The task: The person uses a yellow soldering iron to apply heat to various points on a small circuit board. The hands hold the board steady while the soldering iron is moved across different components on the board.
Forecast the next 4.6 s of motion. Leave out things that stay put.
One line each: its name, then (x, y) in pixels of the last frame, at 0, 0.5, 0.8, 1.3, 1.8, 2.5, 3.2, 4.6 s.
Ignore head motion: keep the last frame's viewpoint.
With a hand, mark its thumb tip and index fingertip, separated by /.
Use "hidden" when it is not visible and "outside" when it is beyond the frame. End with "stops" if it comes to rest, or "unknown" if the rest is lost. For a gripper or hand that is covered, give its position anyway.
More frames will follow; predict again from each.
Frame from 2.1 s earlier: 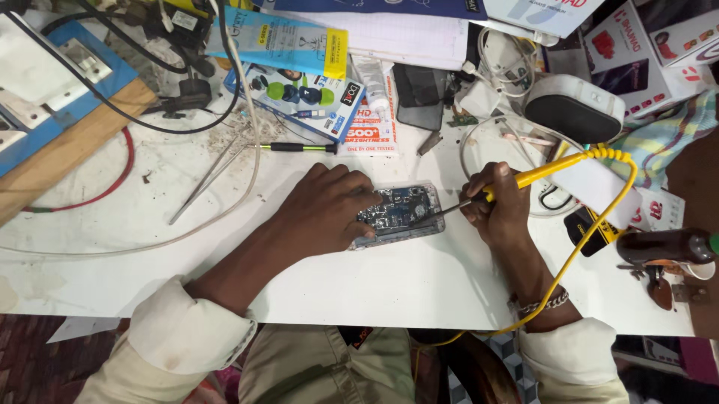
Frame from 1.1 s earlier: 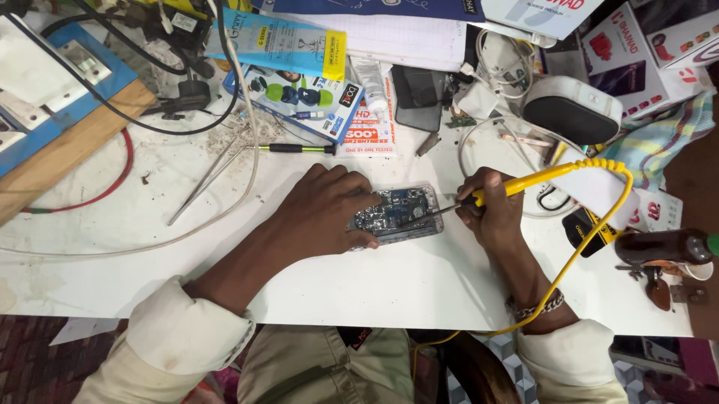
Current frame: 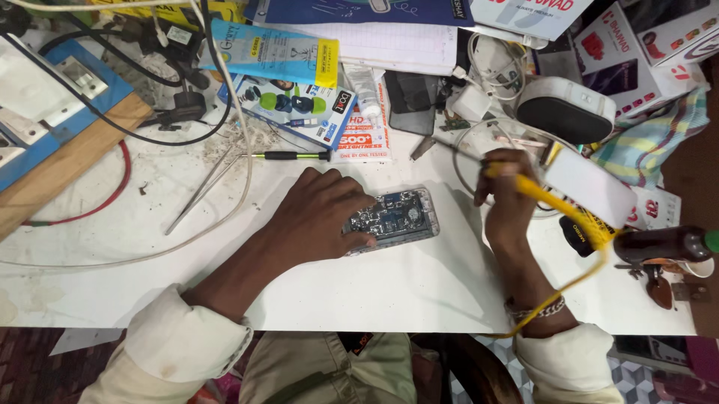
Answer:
yellow soldering iron: (520, 183) (502, 191) (500, 191) (503, 197) (499, 193) (510, 191) stops
right hand: (511, 161)/(490, 160) (479, 171)/(466, 171) (478, 170)/(465, 167) (486, 176)/(467, 178) (475, 175)/(460, 175) (492, 167)/(473, 170) (479, 171)/(468, 180) (483, 167)/(472, 170)

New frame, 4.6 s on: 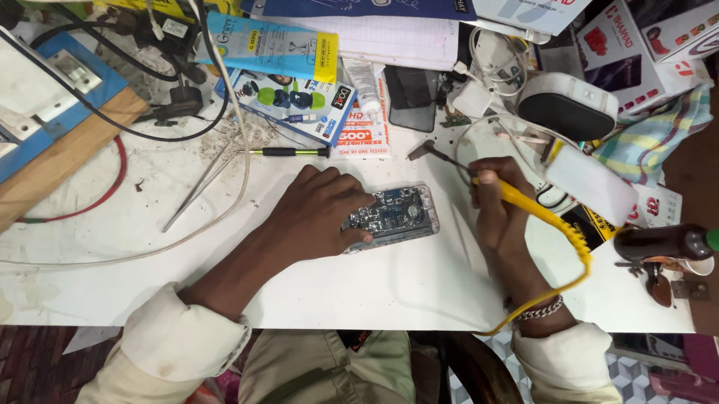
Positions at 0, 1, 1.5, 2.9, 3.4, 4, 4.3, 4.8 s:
yellow soldering iron: (507, 193) (512, 184) (524, 186) (536, 181) (531, 181) stops
small grey metal piece: (420, 150) (437, 133) stops
right hand: (485, 168)/(473, 171) (492, 161)/(486, 161) (511, 163)/(502, 158) (522, 152)/(505, 154) (512, 151)/(502, 166) (517, 151)/(504, 162) (513, 152)/(501, 160) (513, 152)/(499, 158)

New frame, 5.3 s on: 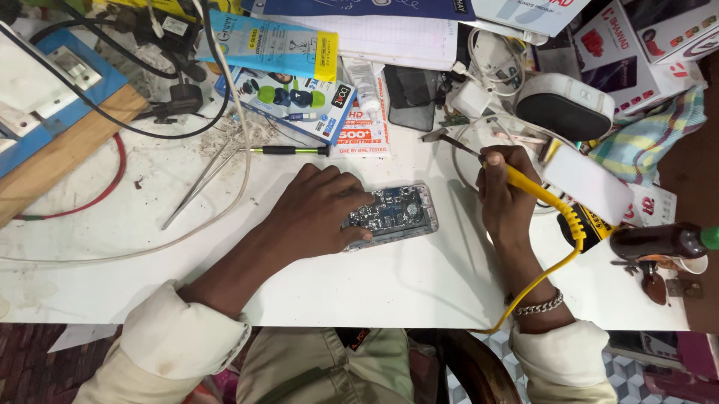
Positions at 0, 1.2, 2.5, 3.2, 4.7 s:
yellow soldering iron: (516, 177) (535, 179) (535, 178) (556, 168) (535, 184)
small grey metal piece: (434, 136) (445, 129) (448, 122) (448, 119) (439, 125)
right hand: (494, 152)/(486, 161) (520, 147)/(503, 154) (518, 149)/(505, 153) (571, 143)/(523, 146) (523, 158)/(504, 158)

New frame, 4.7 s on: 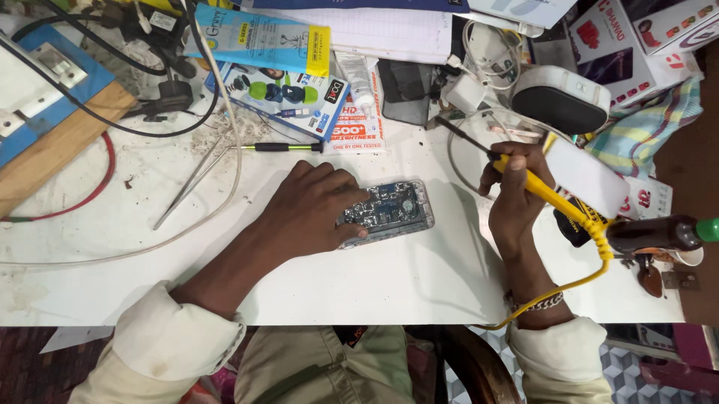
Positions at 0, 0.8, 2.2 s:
yellow soldering iron: (531, 182) (514, 178) (533, 165)
small grey metal piece: (435, 122) (424, 140) (419, 140)
right hand: (519, 155)/(500, 156) (493, 149)/(476, 158) (556, 141)/(508, 166)

